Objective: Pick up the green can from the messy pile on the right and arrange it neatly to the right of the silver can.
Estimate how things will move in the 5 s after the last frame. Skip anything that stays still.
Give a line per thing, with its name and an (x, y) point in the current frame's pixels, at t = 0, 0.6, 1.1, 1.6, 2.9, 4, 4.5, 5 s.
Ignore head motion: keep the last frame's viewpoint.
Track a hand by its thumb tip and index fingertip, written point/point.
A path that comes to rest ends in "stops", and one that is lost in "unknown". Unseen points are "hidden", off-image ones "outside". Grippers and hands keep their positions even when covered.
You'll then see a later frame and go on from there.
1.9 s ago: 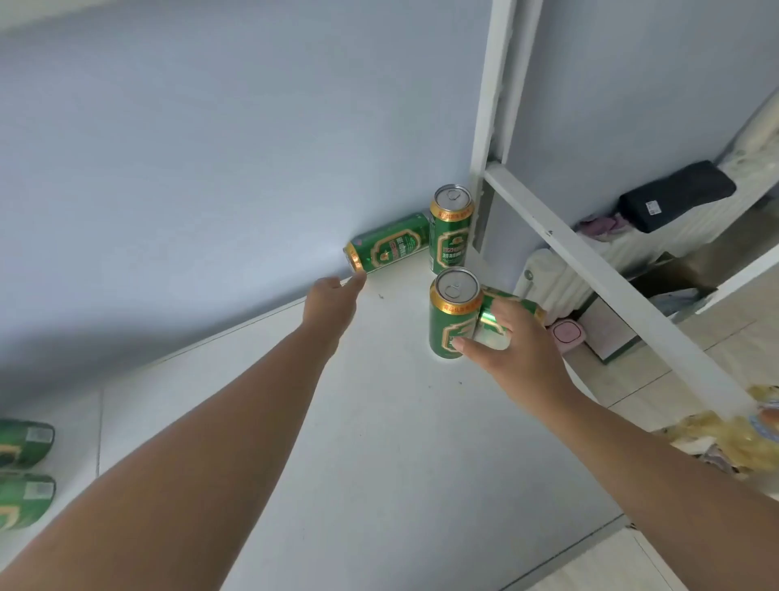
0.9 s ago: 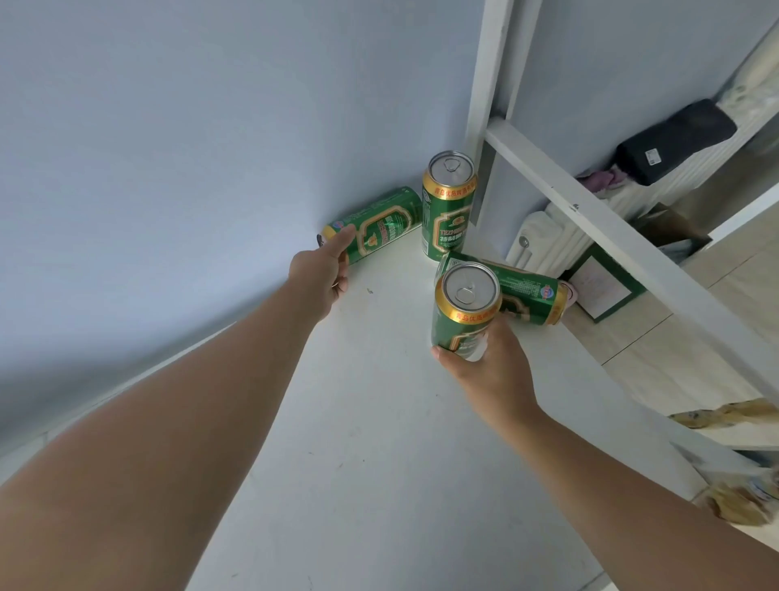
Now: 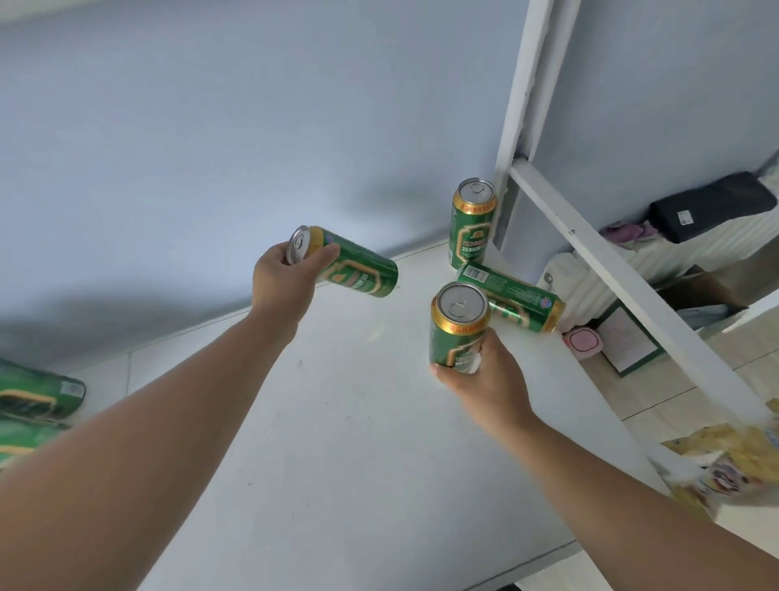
green beer can with gold rim: (348, 263) (288, 321) (173, 427) (120, 499) outside outside outside outside
green beer can with gold rim: (458, 328) (414, 340) (326, 402) (266, 439) (3, 506) (24, 490) (21, 489) (7, 497)
left hand: (335, 246)/(320, 255) (289, 299)/(257, 269) (170, 396)/(147, 364) (121, 481)/(92, 433) outside outside outside outside
right hand: (433, 367)/(458, 344) (394, 395)/(419, 361) (289, 458)/(339, 426) (237, 508)/(285, 462) outside/(24, 520) (10, 542)/(41, 488) (3, 545)/(42, 490) outside/(31, 496)

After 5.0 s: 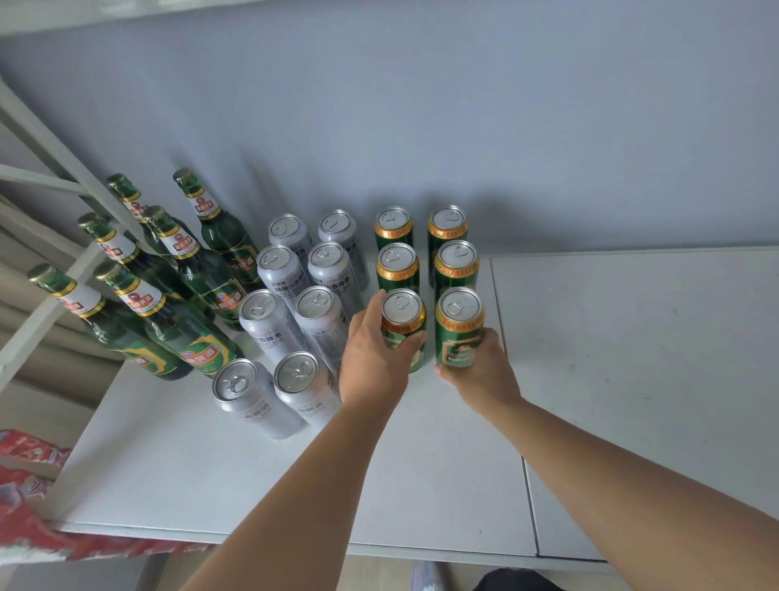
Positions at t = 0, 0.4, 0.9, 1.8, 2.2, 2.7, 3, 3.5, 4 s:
left hand: (421, 329)/(382, 287) (423, 332)/(384, 291) (453, 399)/(416, 375) outside outside outside outside outside outside
right hand: (436, 366)/(466, 337) (455, 370)/(498, 336) (513, 393)/(557, 360) outside outside outside outside outside outside

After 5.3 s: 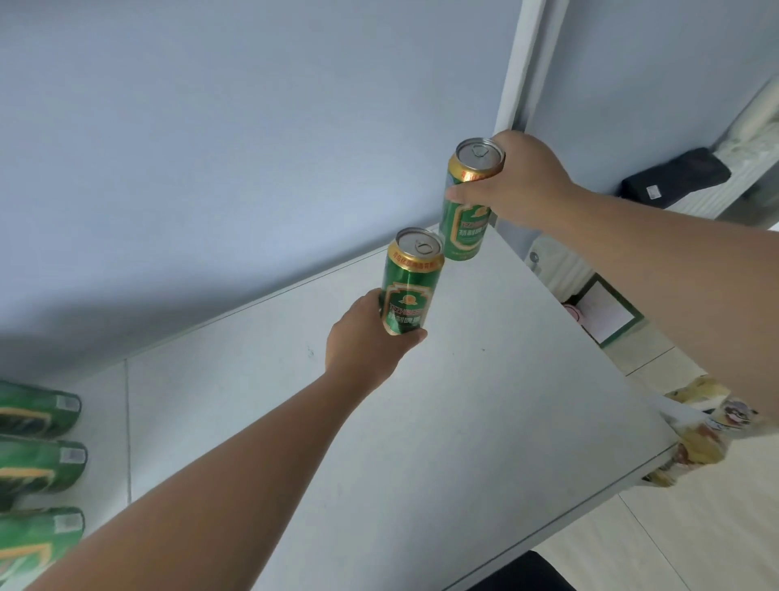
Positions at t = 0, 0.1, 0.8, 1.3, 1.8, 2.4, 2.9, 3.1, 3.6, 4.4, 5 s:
green beer can with gold rim: (470, 201) (465, 205) (456, 282) (467, 363) (341, 492) outside outside outside outside outside outside
green beer can with gold rim: (410, 281) (398, 291) (340, 352) (347, 428) (195, 550) outside outside outside outside outside outside
left hand: (421, 328)/(396, 306) (413, 339)/(389, 317) (374, 405)/(340, 376) (395, 476)/(351, 447) outside/(219, 555) outside outside outside outside outside outside
right hand: (449, 193)/(473, 178) (442, 195)/(470, 180) (415, 268)/(455, 232) (428, 368)/(464, 315) (257, 530)/(317, 446) outside outside outside outside outside outside

